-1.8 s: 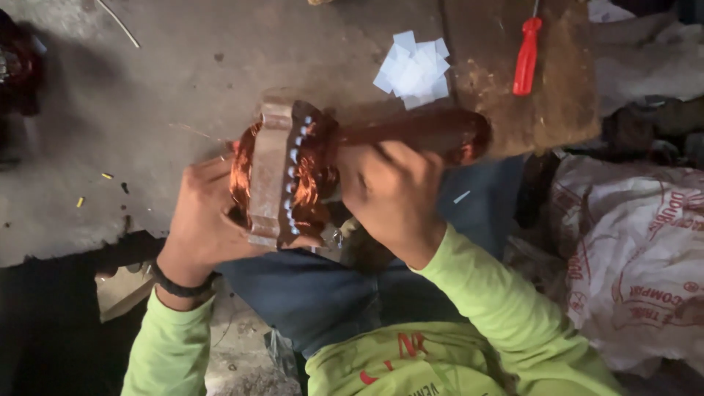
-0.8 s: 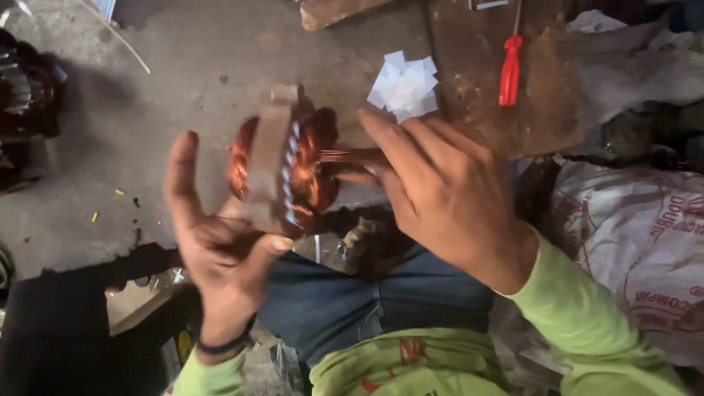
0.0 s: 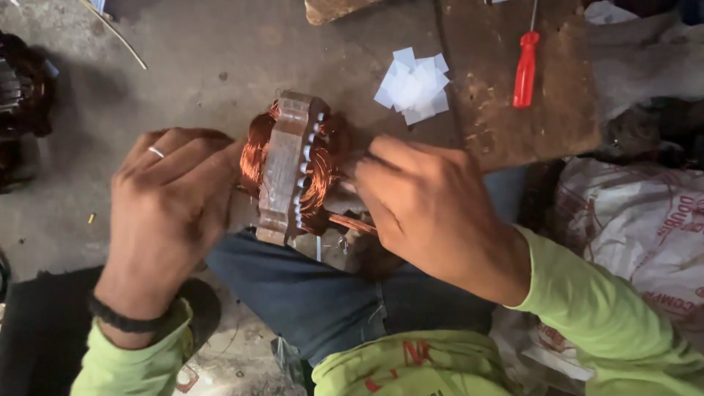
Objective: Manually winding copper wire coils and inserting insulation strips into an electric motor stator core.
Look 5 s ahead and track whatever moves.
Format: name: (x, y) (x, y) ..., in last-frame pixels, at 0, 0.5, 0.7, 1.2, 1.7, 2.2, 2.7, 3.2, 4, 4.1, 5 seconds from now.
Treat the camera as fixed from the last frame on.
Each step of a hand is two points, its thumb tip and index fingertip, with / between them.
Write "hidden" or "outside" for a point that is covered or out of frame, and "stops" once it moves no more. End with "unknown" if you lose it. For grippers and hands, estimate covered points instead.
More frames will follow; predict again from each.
steel stator core with copper windings: (288, 168) (288, 177) (284, 176) (289, 178) (289, 178) (287, 180) (290, 166) (294, 158) (267, 188) stops
copper wire coil bundle: (357, 220) (352, 211) (347, 209) (355, 208) (363, 213) (387, 222) stops
small white insulation strip: hidden hidden hidden hidden hidden hidden hidden (432, 173) (322, 190) hidden hidden
left hand: (227, 176)/(247, 145) (233, 206)/(244, 200) (248, 221)/(256, 206) (258, 200)/(284, 175) (256, 200)/(285, 176) (277, 262)/(290, 225) (294, 250)/(285, 184) (309, 169)/(302, 148) (283, 234)/(270, 179) stops
right hand: (359, 184)/(377, 190) (350, 197)/(336, 175) (343, 212)/(329, 176) (351, 193)/(340, 177) (349, 185)/(336, 176) (363, 185)/(357, 174) (439, 162)/(435, 117) (455, 171)/(438, 168) (332, 200)/(319, 185) (322, 192)/(309, 179) (322, 195)/(314, 180)

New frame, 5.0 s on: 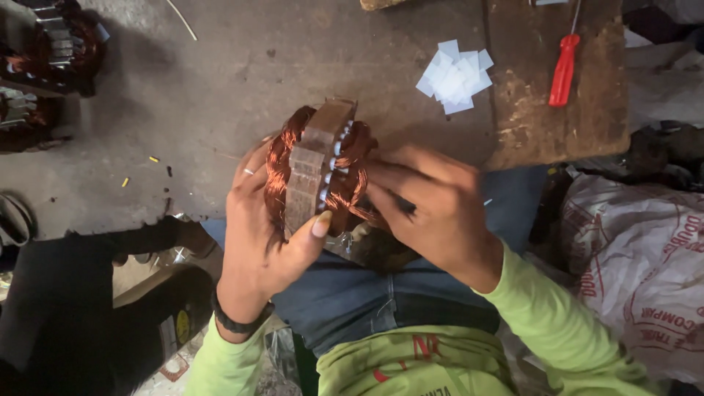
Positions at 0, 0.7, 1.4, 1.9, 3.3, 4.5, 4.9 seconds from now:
steel stator core with copper windings: (317, 169) (318, 172) (305, 163) (335, 156) (316, 131) (313, 173) (313, 173)
copper wire coil bundle: (372, 218) (372, 218) (372, 218) (372, 218) (394, 214) (448, 196) (439, 220)
left hand: (332, 220)/(312, 158) (336, 219)/(316, 155) (298, 202)/(264, 144) (341, 181)/(292, 127) (322, 83)/(278, 37) (267, 241)/(183, 158) (429, 288)/(455, 270)
right hand: (367, 182)/(362, 167) (361, 158)/(377, 114) (388, 200)/(350, 169) (383, 195)/(366, 169) (468, 203)/(396, 190) (547, 244)/(528, 275) (490, 307)/(506, 292)

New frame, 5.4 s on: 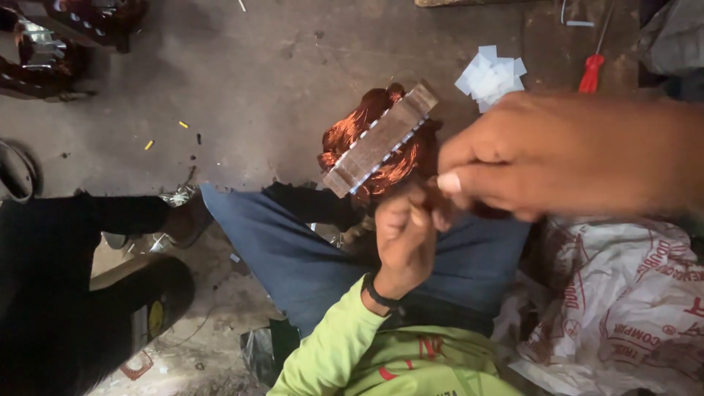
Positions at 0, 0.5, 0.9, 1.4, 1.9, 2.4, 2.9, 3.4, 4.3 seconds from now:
steel stator core with copper windings: (381, 140) (381, 140) (381, 140) (392, 145) (387, 150) (381, 148) (366, 157) stops
copper wire coil bundle: (438, 194) (437, 186) (443, 172) (453, 139) (446, 134) (437, 143) (452, 138) (457, 123) (462, 136)
left hand: (416, 212)/(430, 205) (403, 206)/(432, 191) (350, 229)/(258, 190) (402, 210)/(311, 139) (335, 140)/(352, 143) (370, 173)/(395, 141) (349, 184)/(375, 165) (327, 181)/(362, 174) (350, 167)/(340, 151)
right hand: (458, 206)/(478, 221) (432, 182)/(424, 117) (426, 178)/(432, 97) (443, 146)/(440, 59) (437, 133)/(428, 64) (461, 110)/(423, 78) (450, 170)/(425, 137) (442, 165)/(435, 155) (436, 146)/(446, 144)

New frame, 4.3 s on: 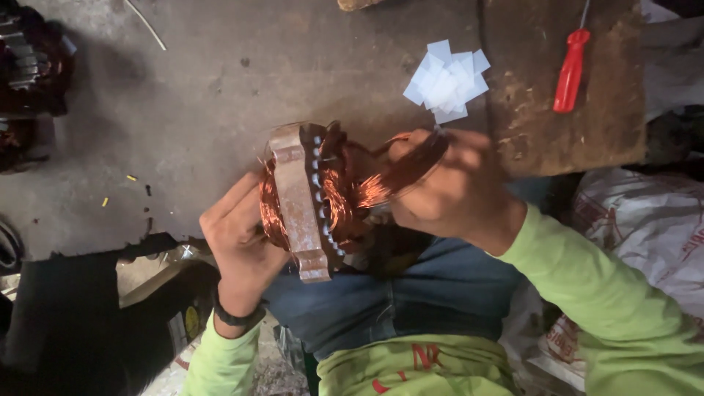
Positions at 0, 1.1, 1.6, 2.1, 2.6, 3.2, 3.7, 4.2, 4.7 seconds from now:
steel stator core with copper windings: (305, 202) (277, 207) (320, 202) (304, 207) (298, 205) (295, 207) (295, 200) (303, 205) (306, 203)
copper wire coil bundle: (401, 168) (362, 175) (393, 169) (392, 172) (389, 170) (384, 173) (380, 174) (385, 174) (392, 185)
left hand: (300, 208)/(284, 194) (298, 231)/(279, 187) (290, 216)/(297, 195) (294, 216)/(282, 188) (295, 224)/(292, 191) (289, 220)/(285, 196) (285, 229)/(291, 207) (272, 248)/(294, 198) (324, 246)/(307, 192)
right hand: (382, 176)/(394, 173) (357, 194)/(342, 178) (370, 202)/(362, 180) (362, 201)/(367, 186) (368, 199)/(360, 185) (359, 207)/(363, 186) (371, 180)/(356, 145) (404, 191)/(405, 178) (448, 195)/(440, 172)

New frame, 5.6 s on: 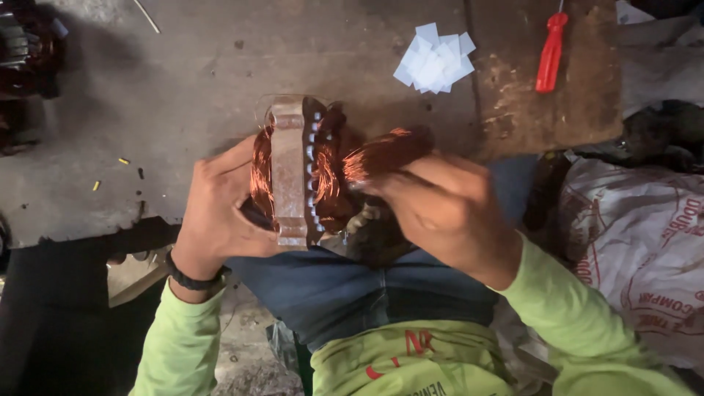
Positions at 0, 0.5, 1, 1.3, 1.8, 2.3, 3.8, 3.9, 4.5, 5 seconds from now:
steel stator core with copper windings: (294, 173) (299, 174) (306, 177) (307, 177) (307, 173) (305, 128) (313, 153) (313, 151) (311, 155) (308, 160)
copper wire coil bundle: (385, 153) (385, 149) (392, 151) (393, 154) (389, 154) (360, 95) (370, 223) (370, 224) (363, 242) (353, 243)
left hand: (308, 223)/(302, 158) (308, 225)/(302, 163) (307, 224)/(302, 164) (311, 224)/(301, 165) (261, 195)/(282, 163) (275, 159)/(302, 137) (278, 147)/(301, 129) (271, 150)/(307, 120) (280, 142)/(297, 109) (282, 146)/(274, 136)
right hand: (381, 182)/(365, 171) (358, 189)/(367, 184) (365, 186)/(374, 181) (362, 181)/(374, 178) (319, 246)/(329, 222) (312, 157)/(309, 156) (373, 191)/(376, 170) (375, 186)/(372, 167) (360, 176)/(359, 164) (353, 183)/(358, 174)

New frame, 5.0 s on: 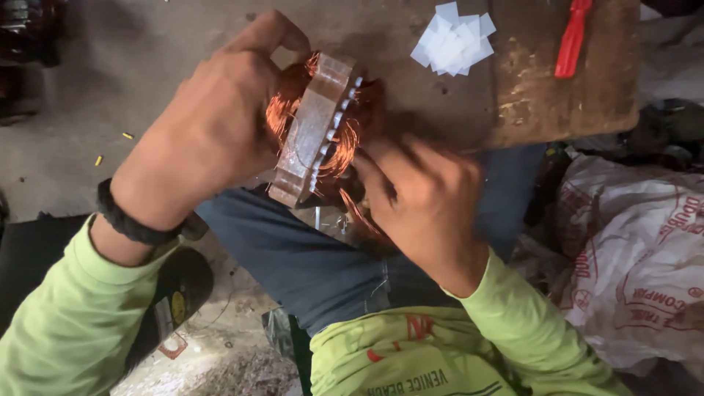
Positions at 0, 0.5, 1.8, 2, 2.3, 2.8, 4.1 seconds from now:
steel stator core with copper windings: (317, 130) (321, 115) (322, 116) (319, 120) (326, 110) (318, 113) (331, 113)
copper wire coil bundle: (363, 211) (358, 213) (362, 222) (362, 219) (364, 216) (378, 208) (395, 208)
left hand: (291, 114)/(284, 101) (272, 132)/(298, 95) (276, 132)/(311, 93) (278, 134)/(292, 110) (257, 123)/(271, 98) (261, 124)/(269, 84) (277, 134)/(271, 96)
right hand: (363, 156)/(367, 147) (362, 152)/(365, 146) (363, 147)/(369, 143) (367, 146)/(369, 135) (369, 145)/(370, 140) (373, 143)/(367, 131) (388, 143)/(408, 135)

